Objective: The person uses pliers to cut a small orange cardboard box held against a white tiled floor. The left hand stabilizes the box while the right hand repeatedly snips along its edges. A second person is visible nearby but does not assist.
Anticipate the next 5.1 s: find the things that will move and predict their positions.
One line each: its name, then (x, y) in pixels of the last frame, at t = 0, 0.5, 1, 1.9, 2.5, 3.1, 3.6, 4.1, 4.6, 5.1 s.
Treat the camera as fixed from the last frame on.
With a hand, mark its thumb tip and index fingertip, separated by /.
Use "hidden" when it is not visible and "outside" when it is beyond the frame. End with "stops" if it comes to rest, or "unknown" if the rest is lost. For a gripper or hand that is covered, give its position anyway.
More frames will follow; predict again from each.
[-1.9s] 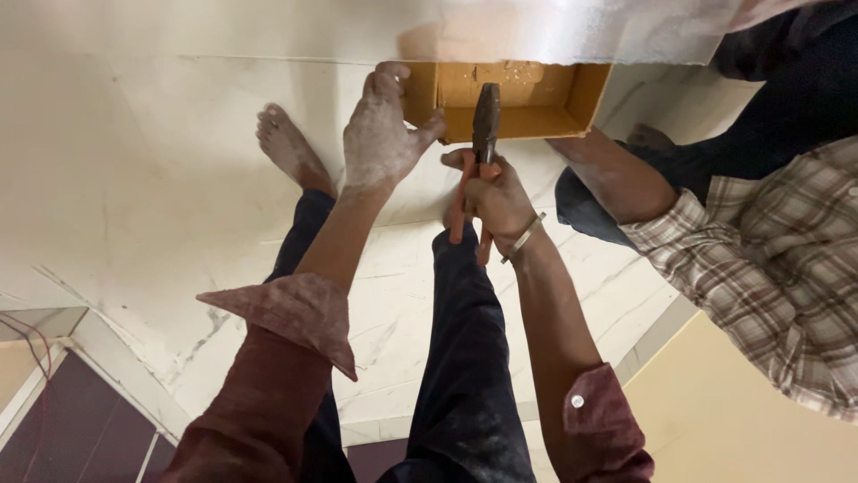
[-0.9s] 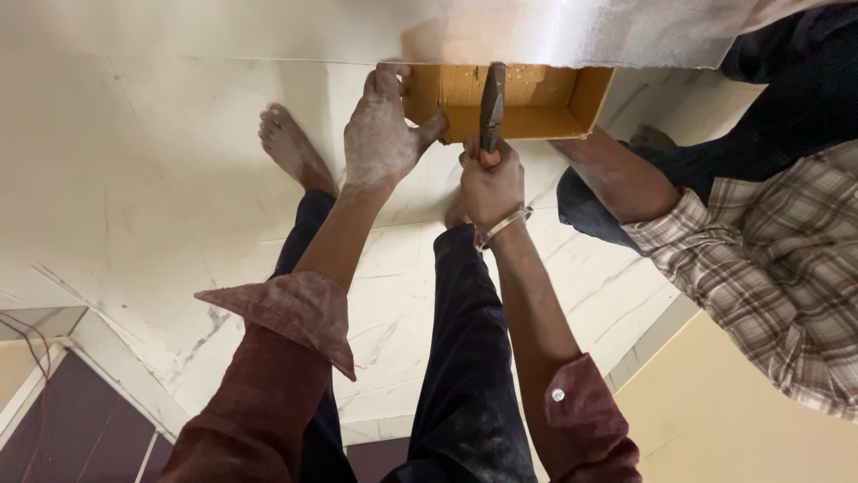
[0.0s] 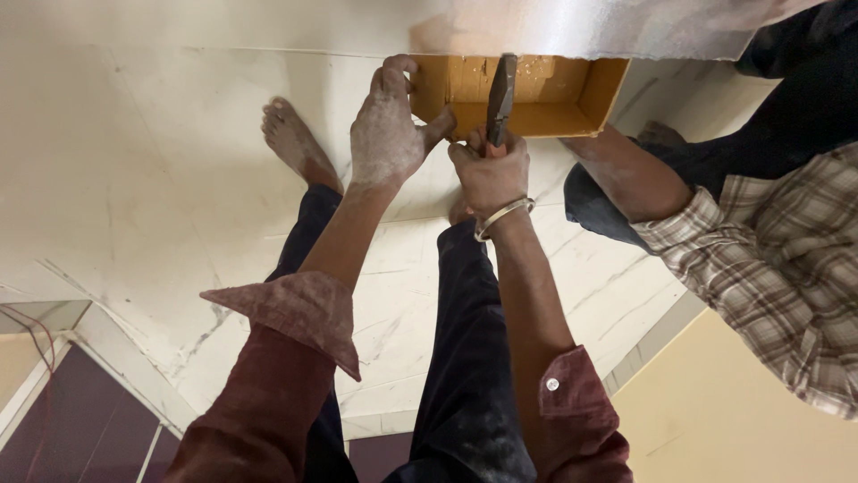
orange-handled pliers: (497, 137) (492, 131) (482, 146) (476, 157) (480, 152) (485, 133) (482, 124) stops
left hand: (462, 102)/(414, 51) (458, 101)/(411, 45) (451, 100)/(409, 46) (454, 102)/(411, 51) (450, 102)/(406, 45) (446, 95)/(403, 42) stops
right hand: (447, 134)/(466, 144) (439, 121)/(464, 145) (436, 161)/(448, 142) (467, 189)/(450, 160) (466, 182)/(448, 149) (465, 156)/(456, 136) (462, 141)/(453, 131) (459, 126)/(455, 126) (455, 130)/(448, 129) (416, 123)/(442, 133)

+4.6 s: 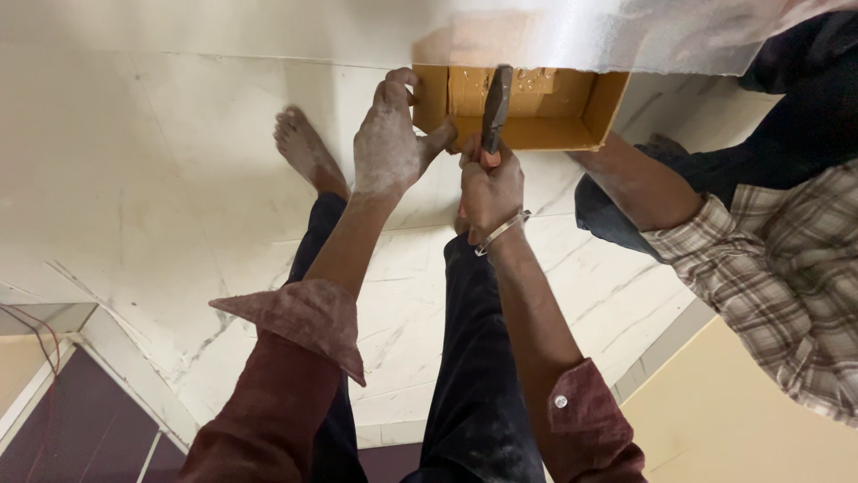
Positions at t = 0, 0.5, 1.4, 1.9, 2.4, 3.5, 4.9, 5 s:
orange-handled pliers: (489, 146) (491, 145) (485, 145) (495, 147) (511, 164) (513, 159) (521, 158) (522, 157)
orange cardboard box: (519, 109) (520, 107) (518, 104) (520, 107) (518, 109) (514, 107) (498, 101) (497, 100)
left hand: (458, 123)/(415, 72) (458, 121)/(414, 72) (455, 116)/(411, 69) (461, 118)/(413, 70) (458, 125)/(414, 77) (453, 123)/(410, 72) (437, 114)/(396, 68) (435, 116)/(394, 68)
right hand: (467, 153)/(461, 152) (432, 147)/(456, 156) (451, 151)/(453, 143) (466, 149)/(464, 147) (497, 180)/(489, 176) (493, 176)/(486, 163) (510, 180)/(499, 180) (507, 179)/(493, 172)

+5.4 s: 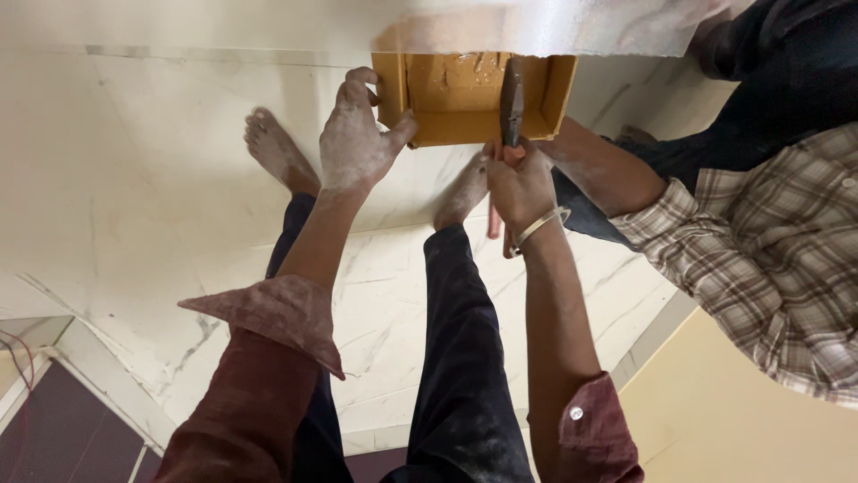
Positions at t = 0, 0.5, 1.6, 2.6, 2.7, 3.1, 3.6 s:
orange-handled pliers: (509, 150) (509, 144) (543, 149) (517, 153) (509, 150) (502, 150) (514, 163)
right hand: (495, 167)/(490, 158) (500, 166)/(489, 159) (518, 179)/(522, 175) (498, 166)/(498, 158) (492, 163)/(493, 158) (476, 154)/(477, 161) (492, 167)/(493, 169)

